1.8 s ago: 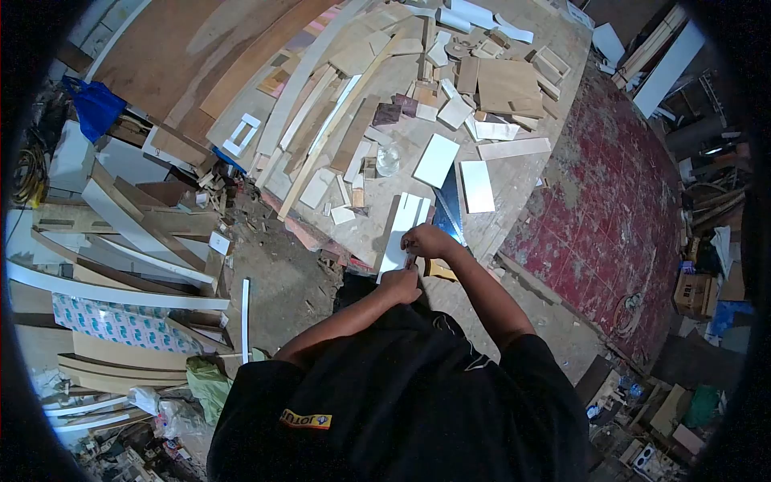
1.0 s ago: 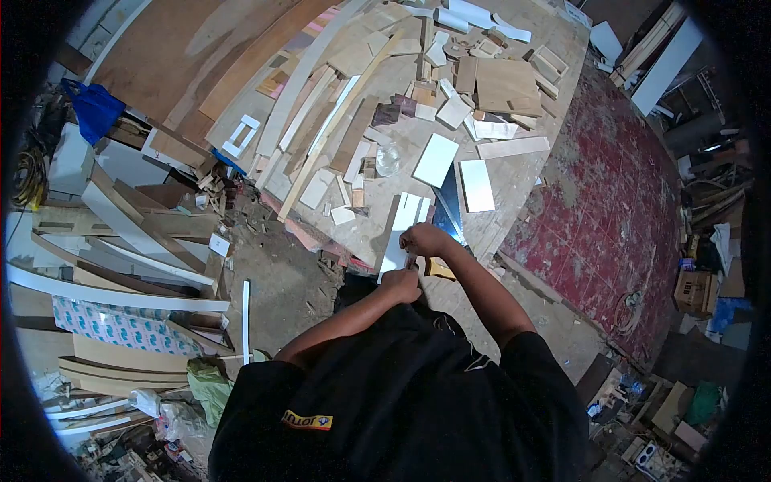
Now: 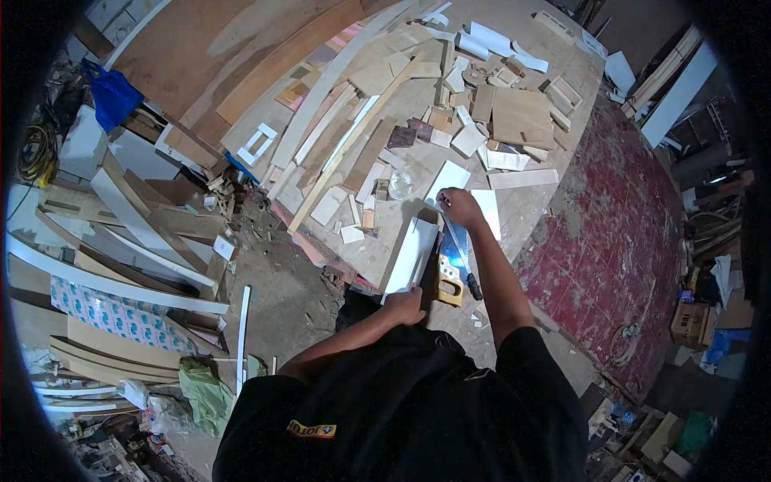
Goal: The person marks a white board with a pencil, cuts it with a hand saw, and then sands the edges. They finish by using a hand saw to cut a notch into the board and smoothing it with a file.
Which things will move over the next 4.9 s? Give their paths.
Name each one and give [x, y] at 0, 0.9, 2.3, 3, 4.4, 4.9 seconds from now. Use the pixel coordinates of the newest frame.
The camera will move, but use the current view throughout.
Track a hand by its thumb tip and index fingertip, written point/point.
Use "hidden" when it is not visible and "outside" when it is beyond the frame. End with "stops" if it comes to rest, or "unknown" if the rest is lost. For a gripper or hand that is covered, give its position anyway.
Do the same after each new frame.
thin white wooden strip: [422, 261] [421, 271] [421, 249] [431, 240] [424, 245] [442, 237]
small white rectangular block: [487, 211] [487, 211] [483, 213] [452, 249] [443, 258] [452, 257]
dark pencil: [442, 200] [468, 282] hidden hidden hidden hidden
left hand: [423, 315]/[414, 293] [410, 291]/[400, 287] [411, 278]/[401, 269] [413, 262]/[415, 260] [421, 267]/[419, 254] [432, 260]/[432, 250]
right hand: [442, 205]/[439, 200] [468, 279]/[468, 280] [488, 232]/[501, 230] [460, 274]/[478, 240] [449, 259]/[465, 230] [458, 252]/[477, 230]

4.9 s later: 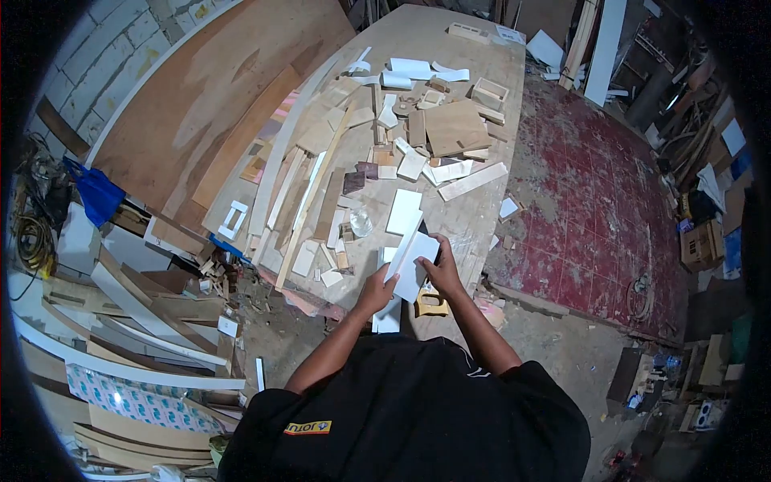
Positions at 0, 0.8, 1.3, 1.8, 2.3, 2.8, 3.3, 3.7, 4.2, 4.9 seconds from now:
long white board with a slot: [388, 311] [388, 311] [388, 311] [388, 311] [388, 311] [388, 311] [388, 311] [388, 291] stops
thin white wooden strip: [401, 252] [384, 258] [391, 242] [401, 226] [409, 217] [407, 198] [398, 206] stops
small white rectangular block: [414, 266] [433, 271] [451, 233] stops
dark pencil: hidden hidden hidden hidden hidden [462, 268] [462, 280] [434, 297] [430, 308] [436, 305]
left hand: [397, 274]/[397, 267] [383, 284]/[379, 279] [387, 266]/[385, 254] [399, 242]/[401, 244] [407, 222]/[411, 230] [403, 215]/[397, 211] [394, 249]/[390, 234] [391, 312]/[370, 294] [409, 330]/[400, 296] [401, 322]/[373, 290]
right hand: [418, 260]/[429, 234] [444, 260]/[446, 255] [460, 249]/[458, 254] [461, 261]/[456, 263] [456, 258]/[456, 264] [460, 263]/[461, 269] [457, 279]/[454, 280] [427, 297]/[427, 302] [424, 311]/[425, 314] [429, 307]/[430, 310]

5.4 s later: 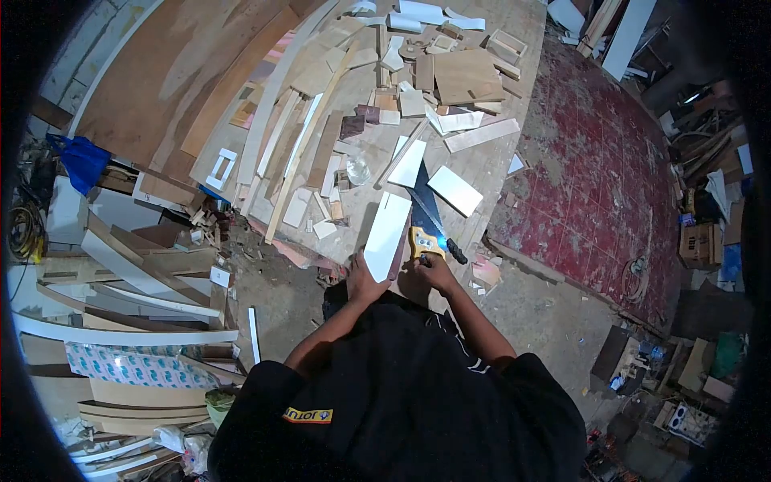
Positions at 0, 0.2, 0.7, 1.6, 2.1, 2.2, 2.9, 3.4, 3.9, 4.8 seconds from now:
long white board with a slot: [385, 241] [389, 225] [376, 162] [383, 151] [397, 188] [399, 196] [396, 236] [392, 230] [383, 229] [387, 227]
thin white wooden strip: [399, 155] [399, 155] [399, 155] [399, 155] [399, 155] [399, 155] [399, 155] [399, 155] [399, 155] [422, 229]
dark pencil: [423, 261] [426, 244] [428, 183] [441, 176] [429, 211] [425, 217] [439, 246] [440, 241] [421, 184] [447, 242]
left hand: [389, 277]/[361, 248] [390, 265]/[360, 232] [392, 225]/[348, 179] [390, 213]/[351, 175] [398, 230]/[371, 191] [400, 233]/[372, 193] [372, 262]/[375, 224] [361, 243]/[369, 214] [353, 251]/[345, 216] [359, 230]/[355, 218]
right hand: [416, 263]/[416, 265] [412, 248]/[411, 238] [400, 189]/[400, 176] [408, 187]/[409, 173] [409, 217]/[413, 209] [408, 224]/[411, 215] [433, 251]/[433, 253] [436, 246]/[437, 246] [415, 186]/[423, 186] [434, 247]/[432, 240]

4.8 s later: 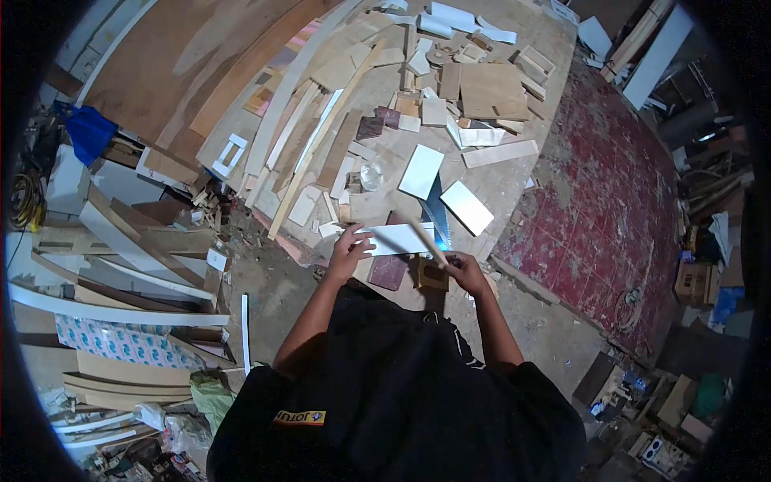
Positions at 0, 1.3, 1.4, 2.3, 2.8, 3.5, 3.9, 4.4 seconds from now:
thin white wooden strip: [430, 246] [388, 258] [387, 257] [421, 253] [423, 250] stops
dark pencil: [454, 261] [448, 255] [451, 254] [472, 256] [471, 254] stops
left hand: [367, 241]/[365, 226] [338, 260]/[343, 263] [338, 259]/[344, 262] [375, 266]/[371, 258] [376, 262]/[373, 254] [377, 261]/[372, 250] stops
right hand: [441, 265]/[440, 258] [434, 259]/[434, 256] [435, 255]/[436, 257] [463, 248]/[464, 253] [463, 247]/[463, 251] stops

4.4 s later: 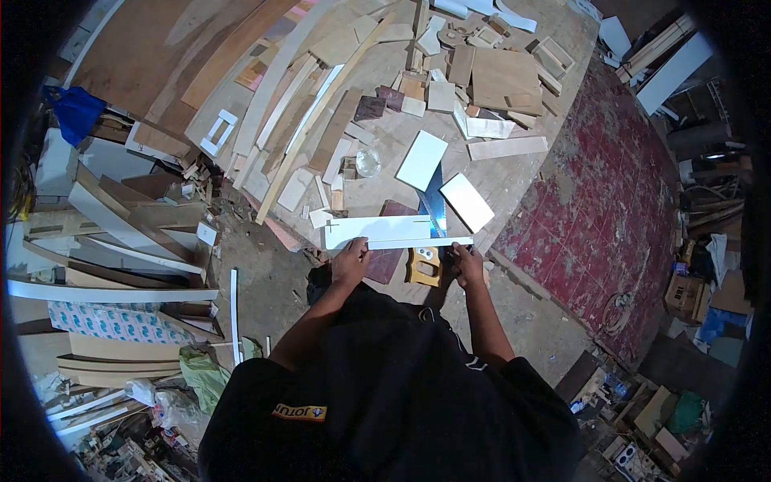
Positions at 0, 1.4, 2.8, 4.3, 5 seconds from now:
dark pencil: [467, 249] [468, 248] [467, 240] [467, 241] [449, 247]
left hand: [370, 252]/[365, 240] [368, 250]/[365, 240] [365, 236]/[368, 229] [363, 236]/[366, 229] [385, 233]/[378, 215]

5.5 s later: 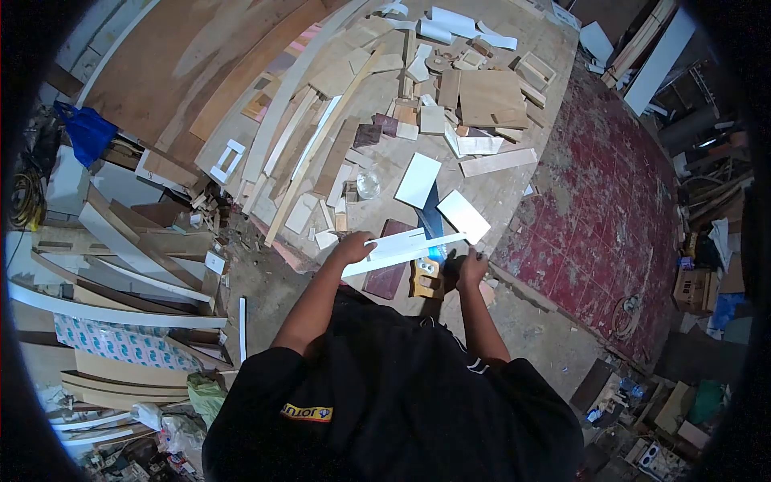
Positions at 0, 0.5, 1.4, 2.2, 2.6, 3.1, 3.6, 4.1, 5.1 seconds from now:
long white board with a slot: [382, 251] [379, 254] [409, 234] [390, 268] stops
thin white wooden strip: [420, 246] [404, 250] [398, 252] [388, 274] stops
dark pencil: [477, 255] [465, 259] [436, 267] [429, 274] [421, 279] [426, 280] [424, 279] [432, 283] [433, 283]
left hand: [376, 246]/[373, 240] [372, 251]/[368, 242] [391, 233]/[407, 229] [363, 264]/[366, 264] [353, 257]/[346, 250] [359, 255]/[357, 245] [357, 252]/[355, 246] [357, 253]/[354, 249] [351, 255]/[354, 249]
right hand: [469, 244]/[466, 251] [439, 238]/[437, 231] [430, 274]/[439, 264] [426, 282]/[427, 270] [420, 291]/[421, 277] [425, 293]/[429, 280] [422, 293]/[427, 279] [432, 296]/[433, 282] [433, 295]/[434, 281]

